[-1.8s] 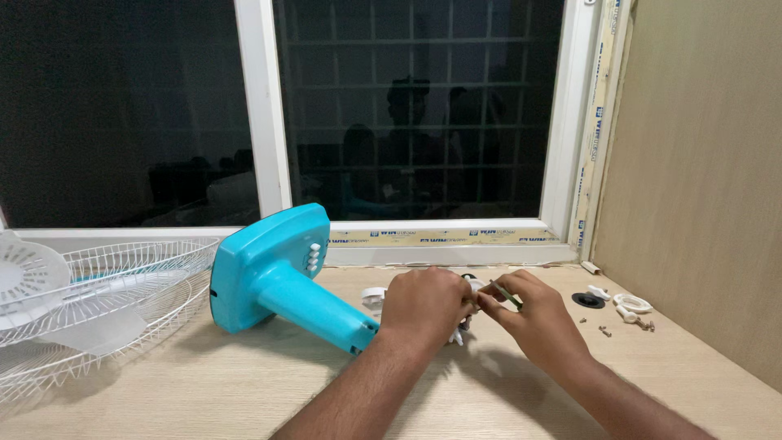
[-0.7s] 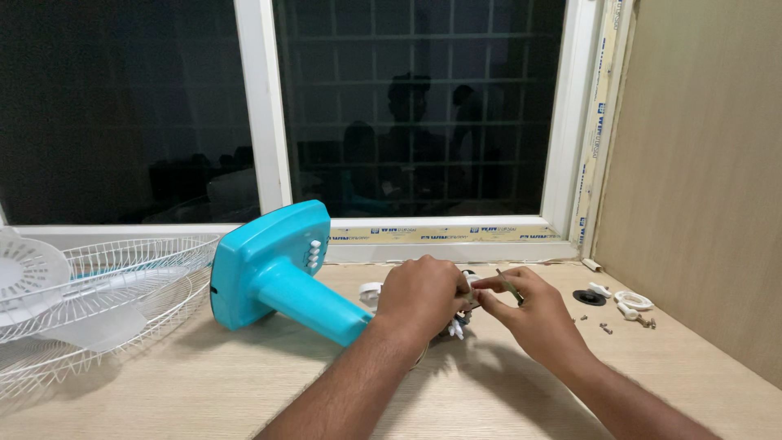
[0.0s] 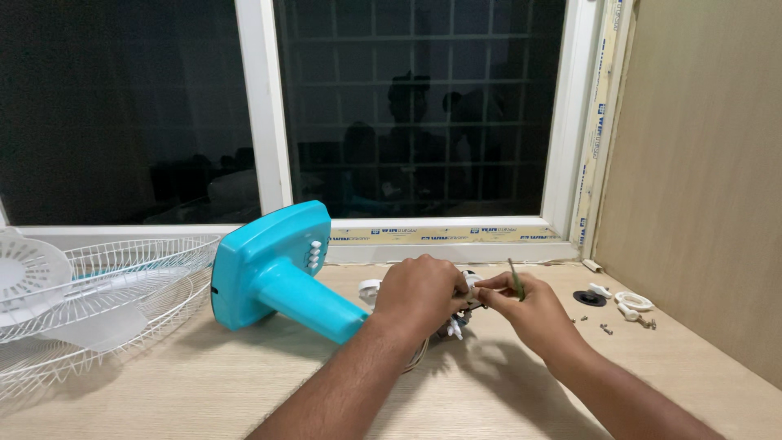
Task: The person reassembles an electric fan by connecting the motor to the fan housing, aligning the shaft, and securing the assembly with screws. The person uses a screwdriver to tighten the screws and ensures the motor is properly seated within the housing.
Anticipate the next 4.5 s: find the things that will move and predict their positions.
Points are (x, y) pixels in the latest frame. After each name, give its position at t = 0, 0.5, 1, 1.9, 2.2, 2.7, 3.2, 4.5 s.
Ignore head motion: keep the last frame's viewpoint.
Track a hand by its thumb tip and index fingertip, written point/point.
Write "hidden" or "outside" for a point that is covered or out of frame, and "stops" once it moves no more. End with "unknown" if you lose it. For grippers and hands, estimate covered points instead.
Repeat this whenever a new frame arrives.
fan motor assembly: (455, 306) (453, 305) (436, 299) (459, 306) (452, 307) (449, 306) stops
green screwdriver: (519, 288) (518, 313) (505, 288) (527, 313) (526, 307) (535, 323) (534, 286) (515, 271)
left hand: (465, 307)/(460, 296) (460, 306)/(462, 280) (538, 346)/(508, 339) (478, 314)/(452, 295) (453, 308)/(419, 248) (443, 306)/(434, 287) (434, 298)/(421, 285) (433, 304)/(425, 291)
right hand: (483, 291)/(477, 293) (488, 279)/(483, 285) (478, 281)/(466, 272) (493, 290)/(484, 293) (497, 289)/(486, 292) (516, 276)/(511, 308) (538, 270)/(516, 263) (503, 289)/(497, 278)

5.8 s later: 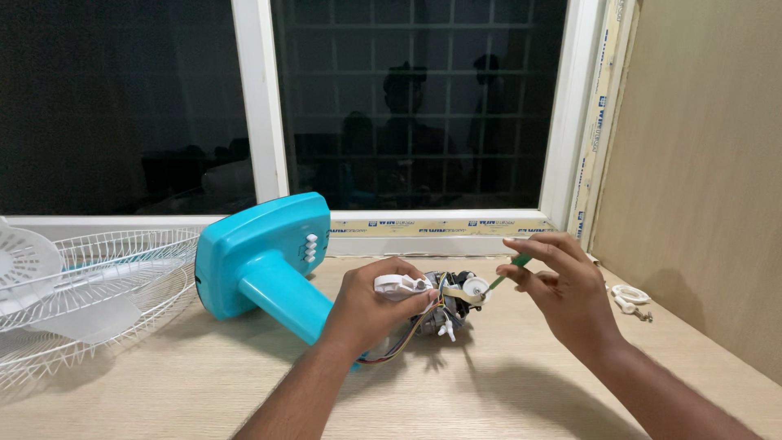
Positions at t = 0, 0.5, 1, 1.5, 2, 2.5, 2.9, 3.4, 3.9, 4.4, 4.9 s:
green screwdriver: (507, 271) (504, 272) (503, 279) (499, 277) (493, 278) (491, 277) (494, 272) (504, 272) (513, 294) (510, 299) (511, 300)
left hand: (434, 298)/(424, 286) (432, 299)/(425, 286) (437, 301)/(428, 287) (433, 294)/(426, 283) (437, 293)/(427, 283) (432, 289)/(422, 281) (443, 293)/(430, 284) (434, 286)/(425, 277) (425, 283)/(408, 269) (411, 244)/(409, 246) (454, 319)/(451, 269)
right hand: (513, 274)/(506, 245) (511, 274)/(497, 241) (503, 274)/(492, 247) (501, 280)/(490, 251) (488, 285)/(482, 257) (502, 279)/(489, 256) (497, 274)/(493, 248) (489, 282)/(499, 266) (474, 328)/(481, 267) (477, 317)/(480, 286) (476, 311)/(481, 287)

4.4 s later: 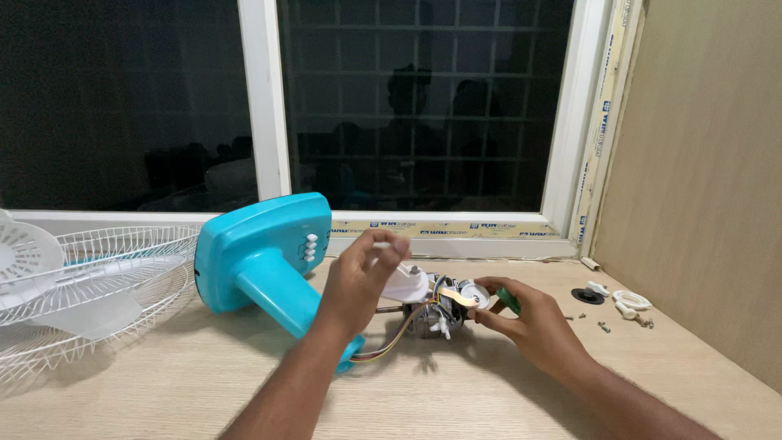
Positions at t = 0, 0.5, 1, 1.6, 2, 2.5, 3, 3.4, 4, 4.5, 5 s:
green screwdriver: (508, 299) (509, 300) (512, 299) (509, 301) (514, 293) (536, 266) (520, 266) (517, 267) (497, 275) (513, 264) (511, 264)
left hand: (410, 244)/(408, 246) (452, 319)/(450, 269) (442, 313)/(445, 285) (451, 315)/(456, 289) (451, 311)/(452, 286) (452, 310)/(450, 289) (452, 309)/(450, 288) stops
right hand: (475, 317)/(478, 286) (474, 311)/(479, 287) (480, 317)/(480, 285) (475, 314)/(475, 282) (484, 315)/(481, 274) (534, 268)/(532, 277) (522, 265)/(516, 264) (507, 272)/(515, 268) (484, 286)/(509, 257) (500, 268)/(529, 255) (496, 271)/(523, 258)

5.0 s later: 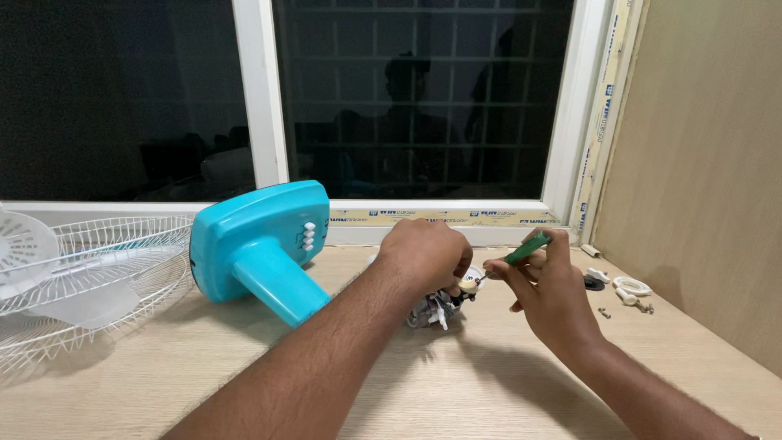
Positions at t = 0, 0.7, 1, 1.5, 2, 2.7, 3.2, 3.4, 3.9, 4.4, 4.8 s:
fan motor assembly: (437, 301) (439, 301) (435, 300) (434, 299) (433, 300) (435, 299) (444, 303) (450, 307) (453, 307) (440, 302) (425, 301)
green screwdriver: (516, 255) (483, 255) (490, 254) (490, 257) (491, 252) (498, 245) (536, 295) (549, 321) stops
left hand: (453, 296)/(449, 278) (453, 291)/(453, 277) (449, 296)/(447, 279) (447, 298)/(445, 279) (446, 299)/(444, 279) (447, 300)/(444, 267) (443, 319)/(451, 277) (447, 326)/(448, 291) (439, 332)/(444, 301) (418, 336)/(422, 259) (387, 304)/(388, 270)
right hand: (500, 263)/(528, 250) (476, 272)/(485, 224) (495, 254)/(492, 225) (494, 259)/(499, 237) (490, 256)/(504, 229) (493, 244)/(518, 218) (525, 308)/(519, 285) (524, 316)/(524, 297) (488, 303)/(478, 280) (467, 332)/(466, 307) (456, 327)/(440, 312)

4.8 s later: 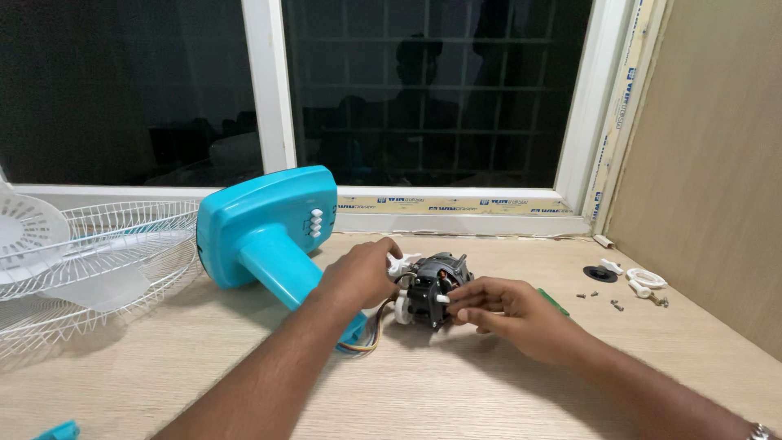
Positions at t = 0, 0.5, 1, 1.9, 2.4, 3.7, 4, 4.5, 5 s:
fan motor assembly: (434, 288) (433, 290) (425, 285) (424, 290) (428, 286) (436, 289) (455, 288) (455, 293) (448, 291)
left hand: (395, 291)/(396, 257) (426, 280)/(417, 269) (400, 308)/(406, 265) (390, 332)/(406, 268) (392, 313)/(399, 270) (415, 342)/(424, 263) (441, 332)/(459, 275) (480, 331)/(461, 269) (452, 330)/(462, 274)
right hand: (465, 315)/(449, 299) (450, 306)/(447, 298) (452, 304)/(445, 297) (512, 287)/(508, 269) (499, 297)/(498, 287) (511, 274)/(516, 275) (493, 319)/(488, 256) (561, 265)/(563, 264) (633, 288)/(653, 284)

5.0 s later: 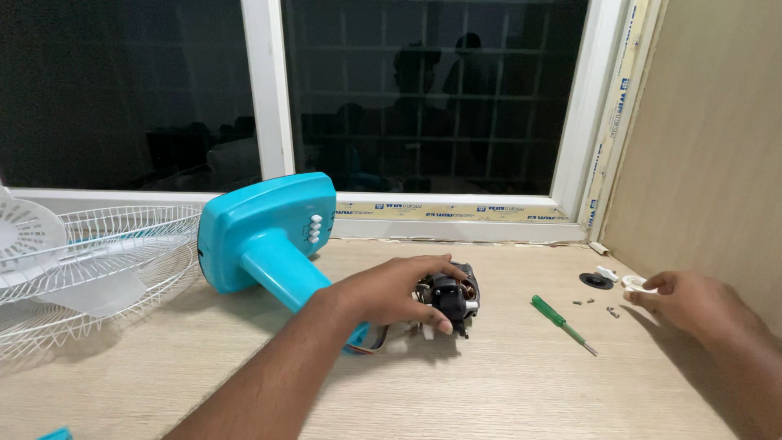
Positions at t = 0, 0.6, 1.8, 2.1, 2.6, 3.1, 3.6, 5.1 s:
fan motor assembly: (448, 297) (450, 293) (447, 286) (448, 286) (447, 286) (447, 282) (444, 287) (437, 282)
white plastic oscillation knob: (634, 295) (605, 261) (484, 287) (478, 290) (473, 295) (478, 290) (479, 292) (447, 293)
left hand: (452, 336)/(462, 280) (469, 345)/(462, 279) (462, 331)/(458, 287) (465, 329)/(458, 286) (453, 310)/(450, 291) (464, 303)/(454, 293) (446, 338)/(444, 262) (394, 285)/(413, 267)
right hand: (633, 296)/(653, 292) (609, 264)/(613, 255) (499, 284)/(491, 289) (496, 288)/(489, 292) (480, 297)/(472, 295) (491, 277)/(485, 303) (495, 279)/(484, 290) (451, 286)/(455, 300)

